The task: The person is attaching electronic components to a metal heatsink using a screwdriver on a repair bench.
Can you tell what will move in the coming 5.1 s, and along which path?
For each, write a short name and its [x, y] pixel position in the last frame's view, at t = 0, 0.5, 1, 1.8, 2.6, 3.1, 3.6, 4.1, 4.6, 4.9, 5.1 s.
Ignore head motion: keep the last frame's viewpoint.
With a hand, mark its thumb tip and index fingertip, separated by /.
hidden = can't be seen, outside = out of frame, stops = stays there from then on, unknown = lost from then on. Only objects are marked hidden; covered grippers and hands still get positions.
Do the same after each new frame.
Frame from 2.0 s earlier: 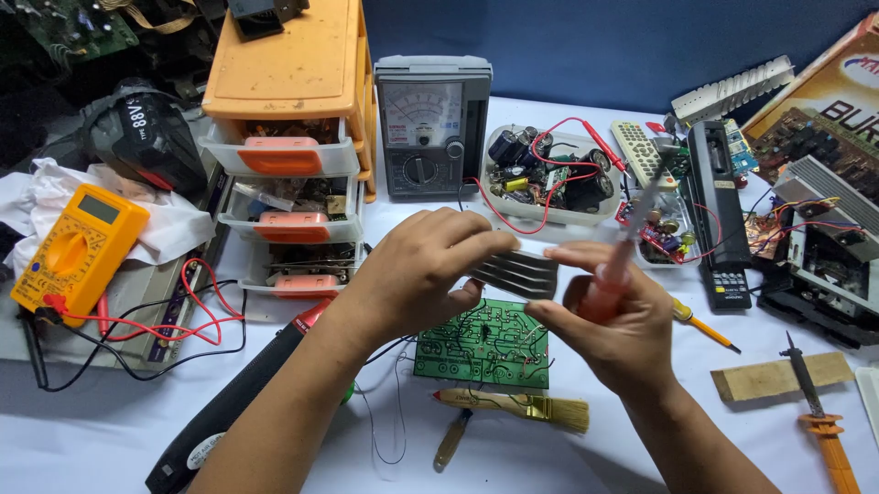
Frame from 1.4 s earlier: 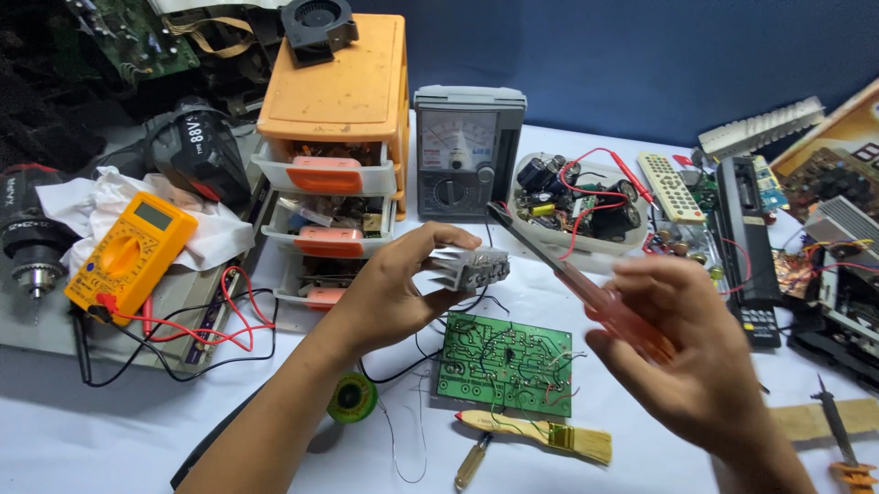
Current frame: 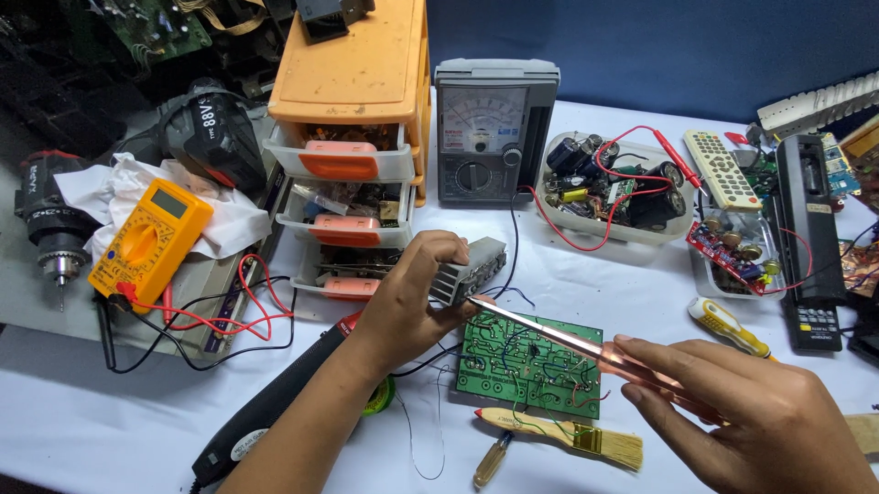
finned metal heatsink with yellow label: [466, 270] [465, 271] [461, 278] [456, 280] [462, 282] [472, 285] [460, 269] [477, 264] [482, 273] [481, 282] [491, 294]
screwdriver with translucent orange handle: [604, 355] [605, 355] [609, 363] [611, 372] [605, 377] [620, 384] [704, 361] [679, 363] stops
yellow-handled screwdriver with orange shaft: [732, 329] [732, 329] [732, 329] [732, 329] [732, 329] [732, 329] [732, 329] [732, 329] [767, 343] [754, 329] [875, 318]
left hand: [479, 306]/[462, 259] [481, 307]/[464, 258] [489, 318]/[468, 266] [444, 298]/[472, 276] [448, 257]/[473, 277] [459, 261]/[480, 280] [439, 184]/[467, 213] [448, 180]/[476, 209] [457, 182]/[489, 213] [470, 181]/[498, 215] [495, 185]/[525, 214]
right hand: [625, 394]/[611, 349] [626, 392]/[612, 347] [641, 396]/[621, 351] [643, 401]/[609, 362] [632, 403]/[602, 366] [627, 396]/[631, 364] [710, 393]/[703, 347] [668, 401]/[684, 356] [730, 326]/[741, 306] [727, 332]/[740, 311] [766, 286]/[788, 236]

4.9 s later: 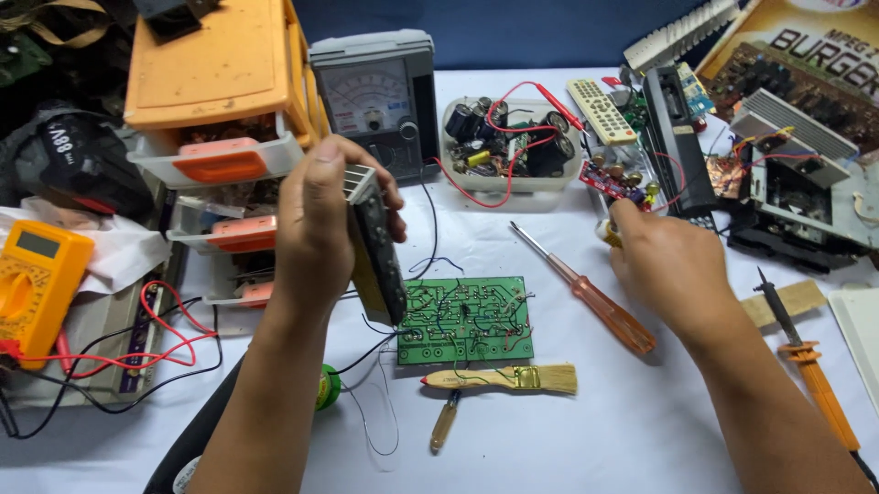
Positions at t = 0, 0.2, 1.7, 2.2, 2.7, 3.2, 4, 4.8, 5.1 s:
finned metal heatsink with yellow label: [374, 247] [383, 255] [422, 289] [424, 308] [395, 245] [287, 289] [295, 283] [320, 301] [320, 300]
yellow-handled screwdriver with orange shaft: [610, 233] [641, 185] [474, 208] [470, 207] [564, 219] [611, 226] [562, 266] [573, 277] [569, 286]
left hand: [335, 149]/[378, 181] [359, 149]/[401, 174] [449, 184]/[489, 191] [466, 204]/[489, 208] [440, 232]/[464, 246] [461, 256]/[462, 250] [483, 279]/[468, 283] [478, 288]/[466, 307] [492, 289]/[466, 313]
right hand: [625, 252]/[631, 231] [630, 199]/[636, 151] [484, 228]/[471, 221] [492, 232]/[488, 259] [562, 248]/[534, 166] [581, 244]/[570, 198] [554, 287]/[539, 259] [566, 289]/[553, 264] [559, 298]/[543, 273]

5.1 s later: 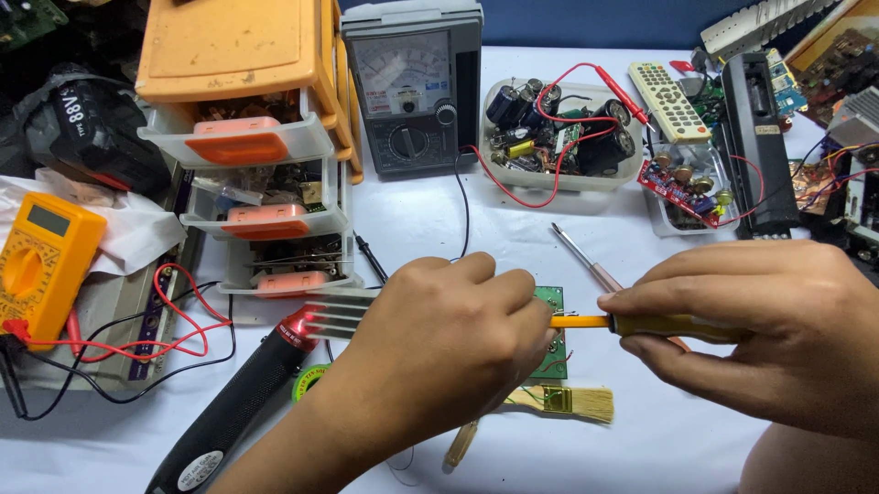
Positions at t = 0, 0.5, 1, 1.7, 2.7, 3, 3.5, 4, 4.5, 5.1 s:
finned metal heatsink with yellow label: [339, 314] [327, 290] [332, 293] [434, 294] [428, 300] [428, 303] [424, 305] [423, 303] [423, 303] [412, 294]
yellow-handled screwdriver with orange shaft: [635, 325] [670, 318] [661, 316] [720, 292] [715, 296] [715, 297] [715, 298] [715, 298] [714, 296] [640, 278]
left hand: [538, 317]/[505, 342] [505, 297]/[495, 324] [523, 297]/[491, 320] [482, 255]/[468, 256] [489, 264]/[481, 277] [492, 267]/[484, 278] [488, 267]/[480, 280] [485, 268]/[477, 280] [485, 268]/[477, 280] [428, 181]/[465, 167]
right hand: [621, 339]/[604, 307] [668, 334]/[635, 289] [647, 345]/[622, 287] [708, 312]/[674, 265] [698, 317]/[663, 272] [698, 317]/[660, 275] [695, 319]/[662, 278] [694, 318]/[664, 279] [693, 316]/[664, 280] [638, 301]/[617, 246]

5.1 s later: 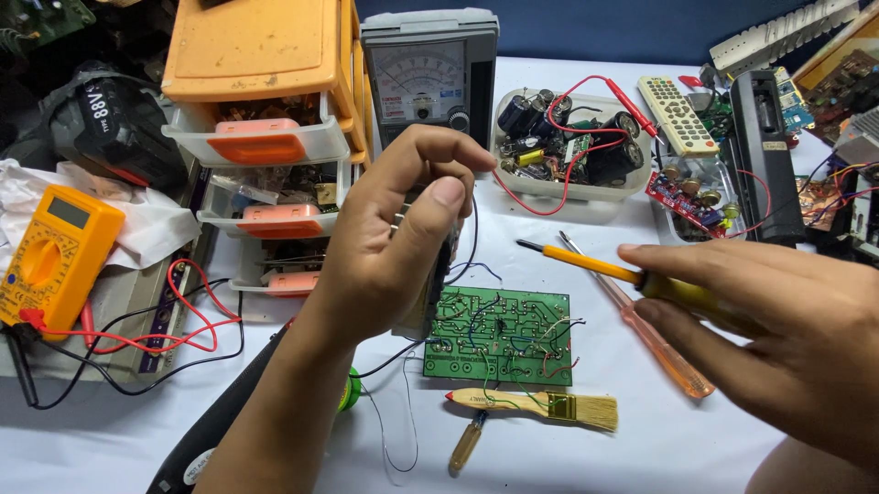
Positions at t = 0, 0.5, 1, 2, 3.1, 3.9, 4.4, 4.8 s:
finned metal heatsink with yellow label: [430, 291] [448, 292] [446, 296] [500, 259] [409, 349] [407, 312] [424, 304] [422, 308]
yellow-handled screwdriver with orange shaft: [651, 284] [616, 291] [610, 291] [567, 317] [544, 310] [561, 269] stops
left hand: [450, 182]/[485, 170] [468, 195]/[502, 183] [471, 199]/[506, 186] [492, 255]/[541, 249] [434, 236]/[459, 241] [426, 215]/[448, 216] [435, 237]/[459, 229] [442, 230]/[465, 236]
right hand: [648, 307]/[629, 252] [612, 310]/[598, 271] [610, 309]/[598, 269] [612, 363]/[584, 313] [563, 336]/[559, 312] [565, 292]/[557, 257] [567, 297]/[561, 259] [569, 292]/[562, 262]

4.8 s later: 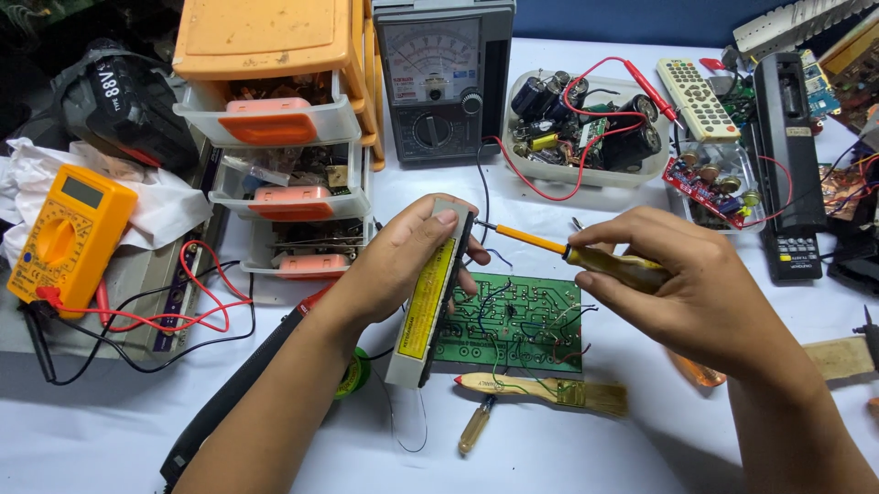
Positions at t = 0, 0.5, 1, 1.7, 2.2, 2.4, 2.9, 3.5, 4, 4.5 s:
finned metal heatsink with yellow label: [431, 294] [424, 296] [423, 289] [427, 291] [423, 286] [425, 285] [417, 289] [418, 294] [419, 298] [415, 304]
yellow-handled screwdriver with orange shaft: [577, 255] [573, 260] [569, 271] [571, 274] [587, 267] [599, 264] [564, 275] [553, 282] [552, 293] [548, 299]
left hand: [452, 215]/[475, 222] [453, 220]/[475, 232] [456, 221]/[463, 207] [455, 217]/[462, 209] [450, 210]/[453, 213] [451, 211]/[442, 217] [437, 201]/[463, 208] [443, 209]/[469, 214] [459, 224]/[468, 222] [460, 228]/[467, 230]
right hand: [581, 280]/[575, 249] [575, 281]/[565, 249] [568, 290]/[558, 267] [572, 288]/[557, 270] [594, 286]/[575, 263] [604, 280]/[590, 260] [565, 288]/[554, 269] [554, 297]/[542, 274] [554, 308]/[532, 292] [545, 307]/[521, 300]

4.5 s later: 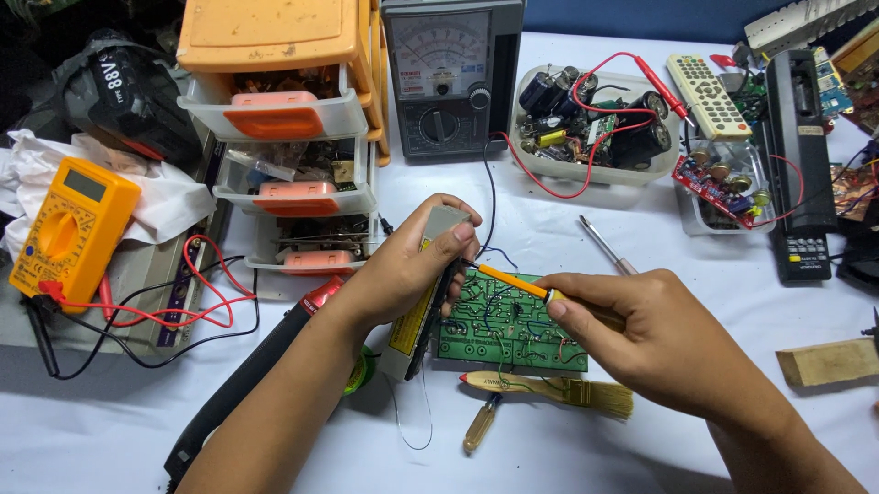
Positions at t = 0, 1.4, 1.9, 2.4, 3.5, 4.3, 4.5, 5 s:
finned metal heatsink with yellow label: [423, 302] [431, 294] [430, 284] stops
yellow-handled screwdriver with orange shaft: [558, 298] [566, 274] stops
left hand: [470, 225]/[476, 227] [454, 228]/[464, 229] [456, 212]/[466, 214] [450, 213]/[462, 213] [454, 216]/[468, 211] [455, 219]/[469, 213] [457, 220]/[467, 218] [456, 218]/[463, 222]
right hand: [556, 307]/[530, 299] [573, 282]/[563, 284] [568, 276]/[563, 272] [571, 295]/[573, 238] [580, 284]/[560, 267] [573, 288]/[563, 267] [586, 281]/[565, 264] [574, 294]/[557, 265]

